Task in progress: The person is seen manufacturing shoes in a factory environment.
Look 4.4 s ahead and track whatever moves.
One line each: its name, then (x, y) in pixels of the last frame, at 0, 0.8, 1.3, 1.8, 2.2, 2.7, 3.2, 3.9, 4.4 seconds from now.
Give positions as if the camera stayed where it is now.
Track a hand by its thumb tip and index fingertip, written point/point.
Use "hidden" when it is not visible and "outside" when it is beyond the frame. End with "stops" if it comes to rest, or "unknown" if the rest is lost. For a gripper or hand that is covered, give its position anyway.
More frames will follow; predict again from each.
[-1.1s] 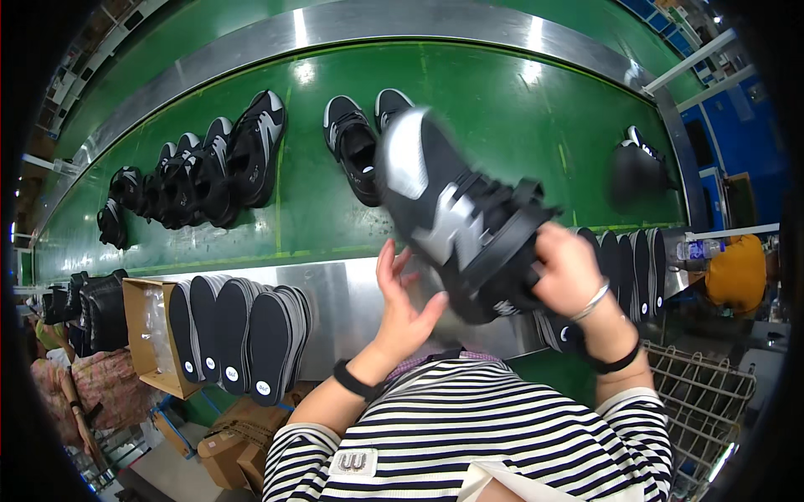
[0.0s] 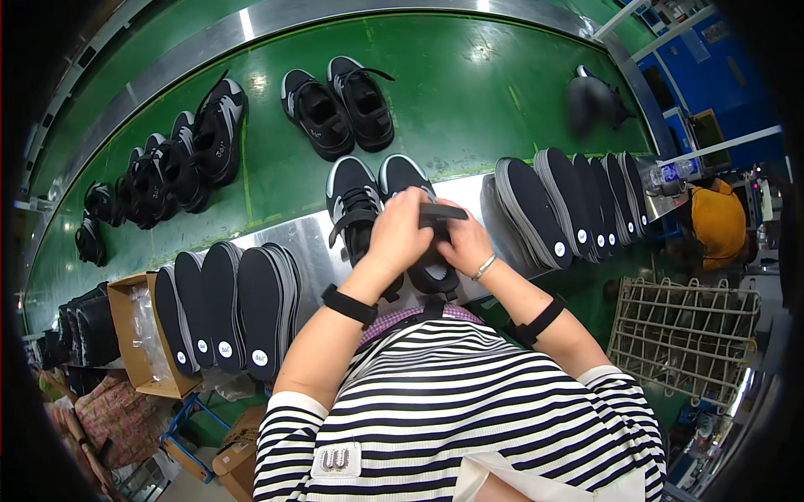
black and silver sneaker: (417, 223) (436, 238) (415, 233) (429, 230) (440, 216) (439, 221) (439, 220) stops
black insole with white sticker: (568, 201) (568, 201) (568, 201) (568, 201) (568, 201) (585, 199) (471, 279) hidden hidden
left hand: (423, 228)/(422, 203) (429, 209)/(421, 196) (470, 240)/(453, 207) (120, 320)/(110, 323) (405, 256)/(387, 206) (443, 222)/(433, 205) (454, 212)/(443, 202) (443, 209)/(432, 203) (438, 206)/(431, 198)
right hand: (442, 238)/(437, 210) (446, 219)/(446, 210) (488, 241)/(491, 241) (447, 256)/(449, 225) (536, 195)/(545, 174) (579, 196)/(586, 199) (457, 257)/(464, 253) (450, 254)/(448, 252) (461, 263)/(458, 254)

